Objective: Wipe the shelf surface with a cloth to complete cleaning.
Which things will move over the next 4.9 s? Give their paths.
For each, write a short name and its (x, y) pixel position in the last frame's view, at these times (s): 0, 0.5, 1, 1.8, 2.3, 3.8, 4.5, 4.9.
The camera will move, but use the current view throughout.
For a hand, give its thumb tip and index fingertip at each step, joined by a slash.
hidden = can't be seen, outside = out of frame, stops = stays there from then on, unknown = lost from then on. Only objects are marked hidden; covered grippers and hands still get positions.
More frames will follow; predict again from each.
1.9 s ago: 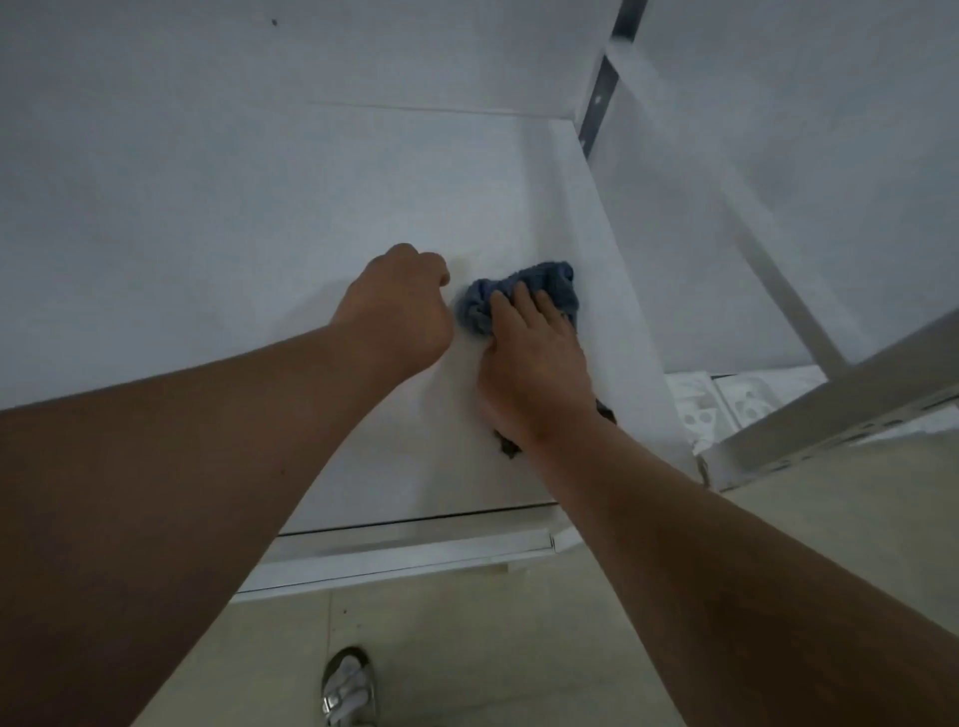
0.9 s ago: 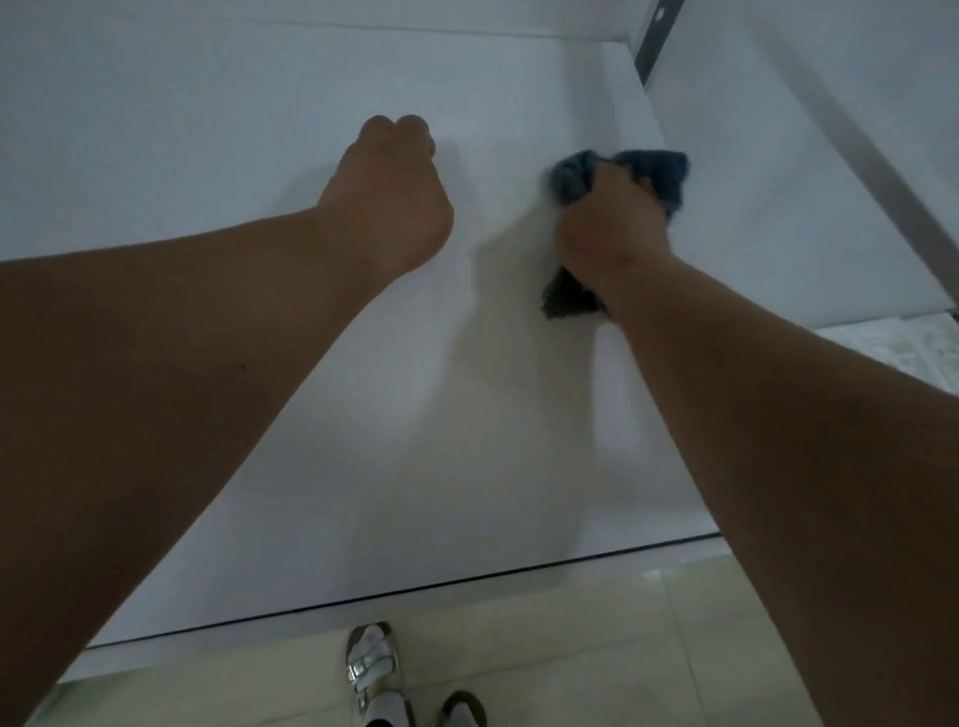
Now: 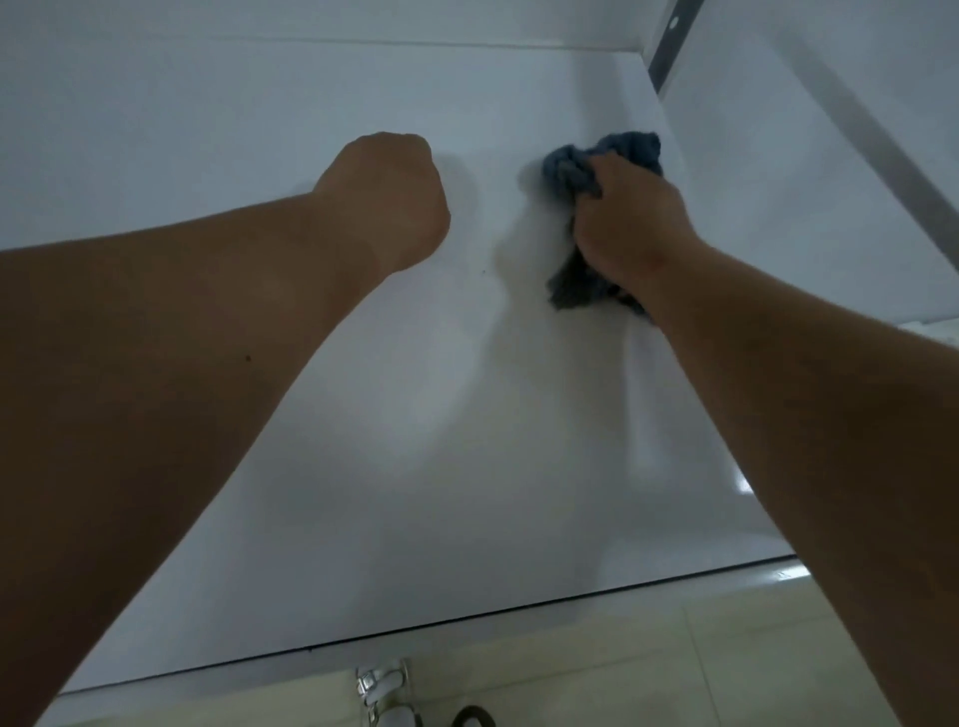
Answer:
blue cleaning cloth: (602, 187) (565, 173) (529, 211) (505, 249) (621, 283) (751, 429) (781, 469) (696, 519)
left hand: (400, 190)/(409, 173) (385, 169)/(398, 157) (382, 171)/(402, 152) (392, 225)/(407, 197) (407, 275)/(425, 236) (544, 387)/(556, 343) (617, 429)/(609, 379) (562, 425)/(559, 374)
right hand: (592, 194)/(577, 180) (557, 185)/(540, 159) (535, 227)/(488, 188) (481, 276)/(454, 243) (608, 319)/(582, 268) (711, 468)/(737, 375) (749, 515)/(773, 414) (642, 598)/(659, 467)

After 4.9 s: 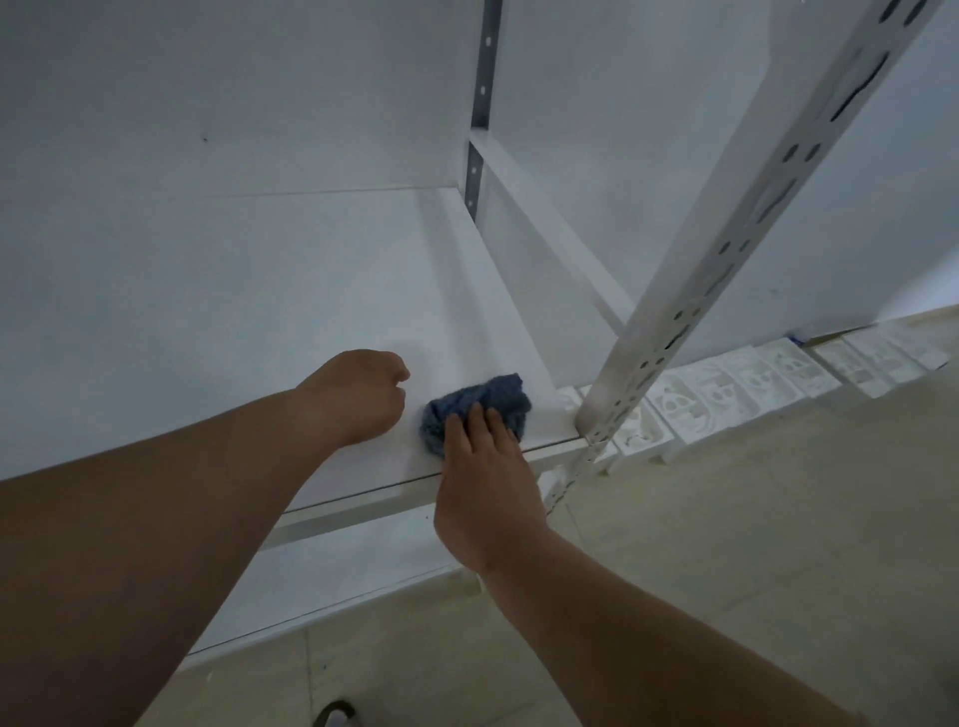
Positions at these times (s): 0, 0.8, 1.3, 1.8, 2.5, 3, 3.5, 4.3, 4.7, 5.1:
blue cleaning cloth: (478, 421) (482, 337) (474, 285) (360, 254) (299, 356) (438, 380) (443, 399) (144, 491) (85, 544) outside
left hand: (400, 383)/(403, 363) (355, 334)/(358, 315) (346, 285)/(352, 273) (227, 263)/(245, 251) (244, 362)/(248, 371) (400, 407)/(404, 394) (400, 424)/(412, 411) (39, 517)/(19, 478) (33, 518)/(33, 519) outside
right hand: (455, 471)/(456, 397) (457, 348)/(461, 314) (454, 284)/(461, 263) (330, 262)/(335, 241) (267, 387)/(245, 345) (432, 406)/(416, 364) (417, 436)/(428, 387) (185, 475)/(220, 443) (72, 461)/(74, 475) outside

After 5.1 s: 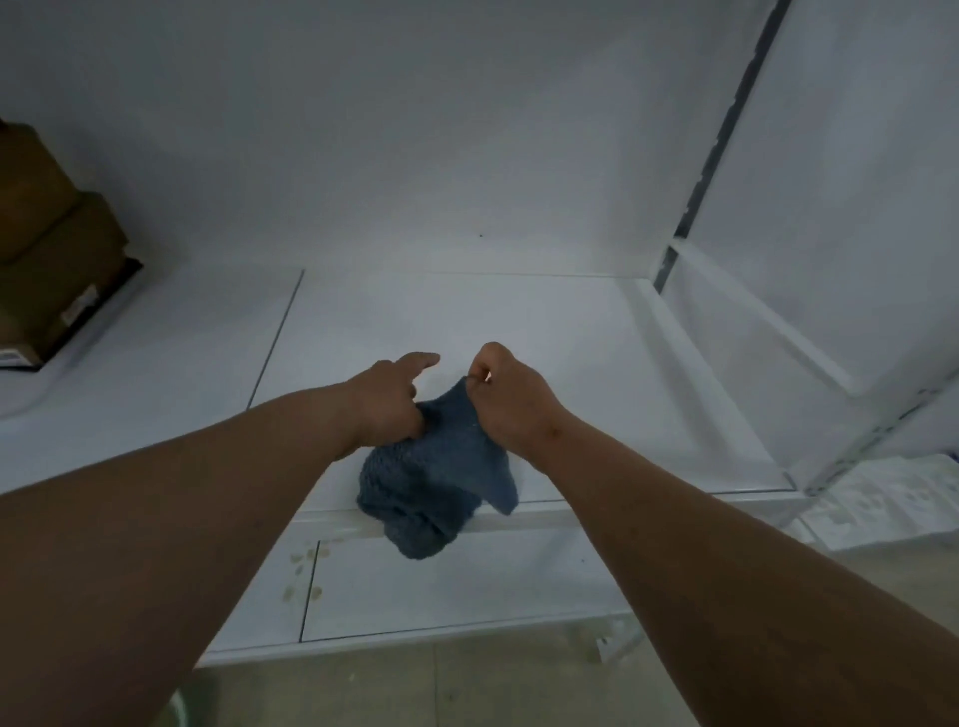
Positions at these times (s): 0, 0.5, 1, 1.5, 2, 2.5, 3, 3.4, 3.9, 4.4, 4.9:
blue cleaning cloth: (436, 468) (421, 455) (423, 427) (308, 407) (118, 216) (135, 452) (193, 426) (187, 427) (98, 422) (109, 443) (113, 444)
left hand: (432, 428)/(442, 363) (396, 413)/(393, 401) (346, 320)/(343, 315) (191, 303)/(187, 310) outside (24, 469)/(22, 464) (102, 403)/(94, 362) (80, 440)/(66, 435) (54, 372)/(72, 368) (55, 407)/(57, 405) (48, 412)/(35, 409)
right hand: (478, 374)/(471, 380) (426, 322)/(417, 329) (491, 366)/(494, 364) (395, 333)/(401, 333) (268, 179)/(256, 178) (252, 476)/(262, 469) (302, 389)/(330, 356) (289, 416)/(305, 416) (78, 373)/(108, 358) (172, 409)/(206, 403) (169, 400)/(178, 370)

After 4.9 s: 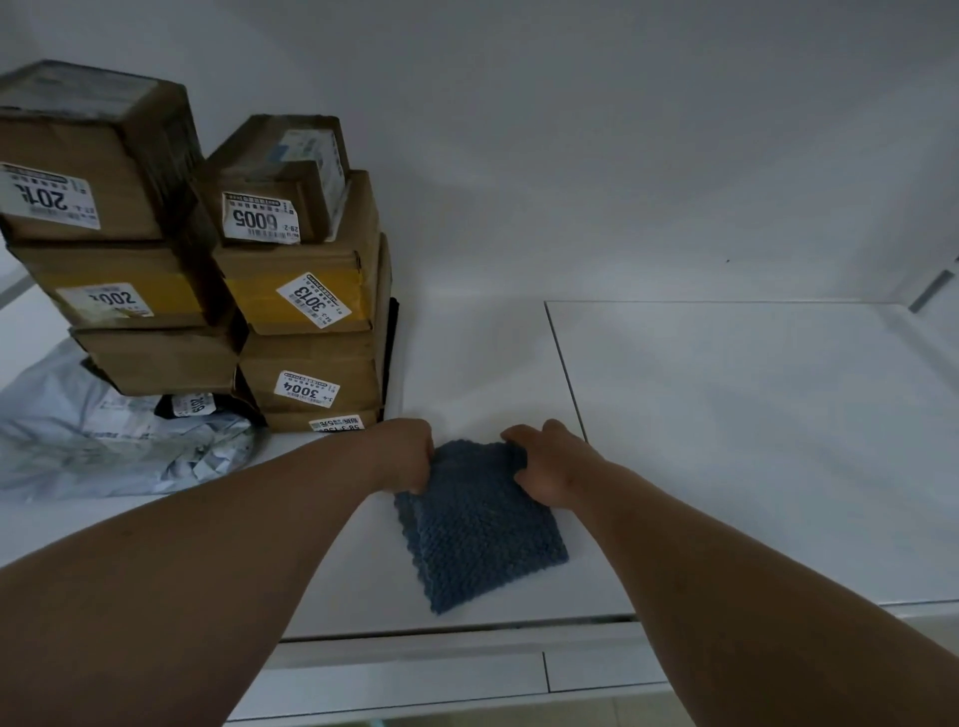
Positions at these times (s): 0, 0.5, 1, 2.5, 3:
blue cleaning cloth: (479, 520) (484, 505) (487, 505) (434, 507) (435, 524)
left hand: (409, 485)/(408, 485) (449, 452)/(439, 420) (440, 468)/(431, 468) (384, 483)/(384, 471) (388, 504)/(390, 504)
right hand: (523, 470)/(504, 430) (525, 453)/(526, 412) (534, 459)/(538, 448) (497, 509)/(500, 507) (483, 527)/(497, 516)

